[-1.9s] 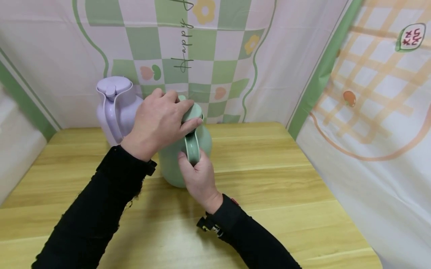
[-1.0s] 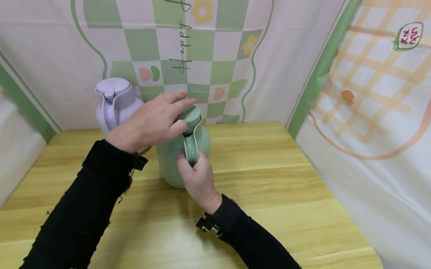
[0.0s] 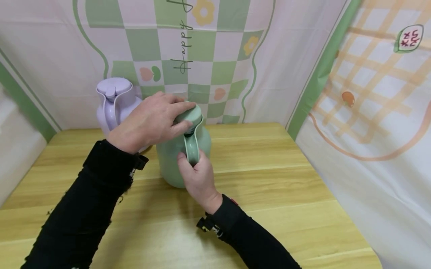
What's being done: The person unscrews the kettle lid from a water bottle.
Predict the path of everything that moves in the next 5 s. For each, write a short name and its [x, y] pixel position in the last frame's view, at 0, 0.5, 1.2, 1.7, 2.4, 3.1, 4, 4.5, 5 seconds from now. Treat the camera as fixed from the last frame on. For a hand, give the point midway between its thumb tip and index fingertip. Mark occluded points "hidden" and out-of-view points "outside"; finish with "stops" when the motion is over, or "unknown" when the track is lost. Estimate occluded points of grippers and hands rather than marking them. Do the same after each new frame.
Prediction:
green and white kettle lid: [188, 114] [188, 114] [188, 113] [188, 113] [188, 113] [189, 113] [186, 101] [178, 99] [168, 102]
left hand: [202, 113] [205, 113] [204, 112] [200, 114] [196, 117] [201, 110] [195, 94] [183, 87] [170, 92]

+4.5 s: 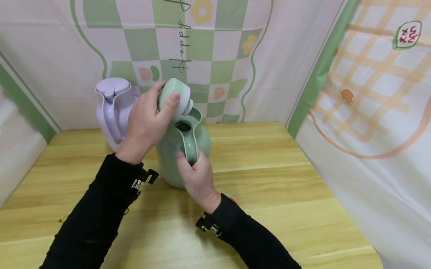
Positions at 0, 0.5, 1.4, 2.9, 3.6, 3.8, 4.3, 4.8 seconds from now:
green kettle: [183, 149] [185, 145] [193, 137] [207, 127] [211, 125] [212, 124] [215, 123] [217, 122]
green and white kettle lid: [176, 98] [166, 101] [151, 111] [168, 131] [173, 133] [176, 135] [181, 138] [183, 140]
left hand: [181, 86] [168, 91] [151, 104] [180, 136] [186, 143] [188, 145] [192, 148] [193, 149]
right hand: [194, 160] [197, 154] [208, 143] [222, 129] [227, 126] [228, 124] [232, 123] [234, 122]

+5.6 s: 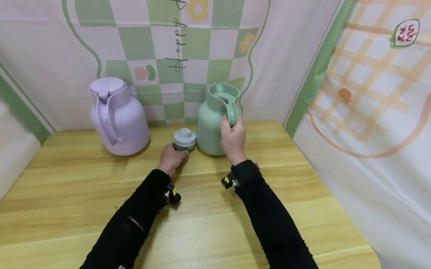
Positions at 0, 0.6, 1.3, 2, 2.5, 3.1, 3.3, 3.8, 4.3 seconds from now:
left hand: [193, 150] [195, 153] [198, 152] [198, 151] [191, 149] [171, 141] [166, 144] [169, 153] [170, 157]
right hand: [235, 121] [236, 120] [237, 117] [238, 118] [235, 118] [236, 132] [216, 145] [198, 152] [196, 156]

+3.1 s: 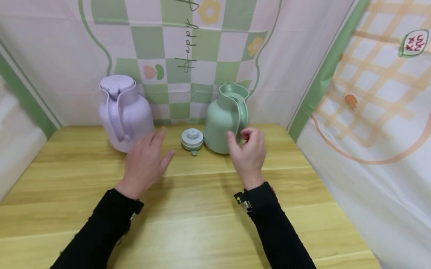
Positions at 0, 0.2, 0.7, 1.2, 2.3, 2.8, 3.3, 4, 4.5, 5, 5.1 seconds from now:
left hand: [179, 140] [174, 143] [176, 152] [177, 156] unknown
right hand: [244, 133] [222, 145] [205, 152] [202, 156] unknown

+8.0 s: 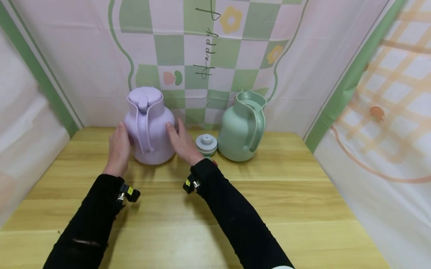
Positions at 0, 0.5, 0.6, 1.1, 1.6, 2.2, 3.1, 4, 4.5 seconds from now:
purple kettle: [150, 126] [152, 130] [151, 131] [153, 136] [156, 139] [160, 142] [169, 148] [180, 152] [185, 153]
left hand: [134, 127] [134, 128] [132, 127] [133, 130] [139, 132] [143, 132] [153, 136] [163, 139] [169, 140]
right hand: [183, 120] [186, 120] [187, 121] [188, 125] [190, 128] [195, 131] [203, 136] [213, 140] [218, 143]

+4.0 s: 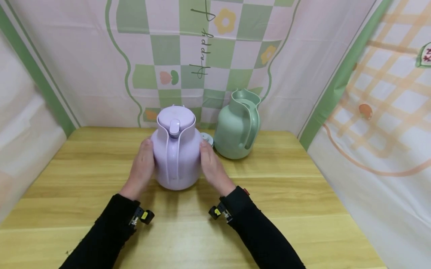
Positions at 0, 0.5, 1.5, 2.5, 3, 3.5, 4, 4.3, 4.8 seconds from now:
purple kettle: [177, 149] [182, 150] [190, 151] [194, 151] stops
left hand: [160, 136] [165, 138] [175, 137] [179, 137] stops
right hand: [208, 138] [214, 140] [222, 141] [226, 140] [230, 141] [234, 142] [213, 163] [202, 166] [192, 167]

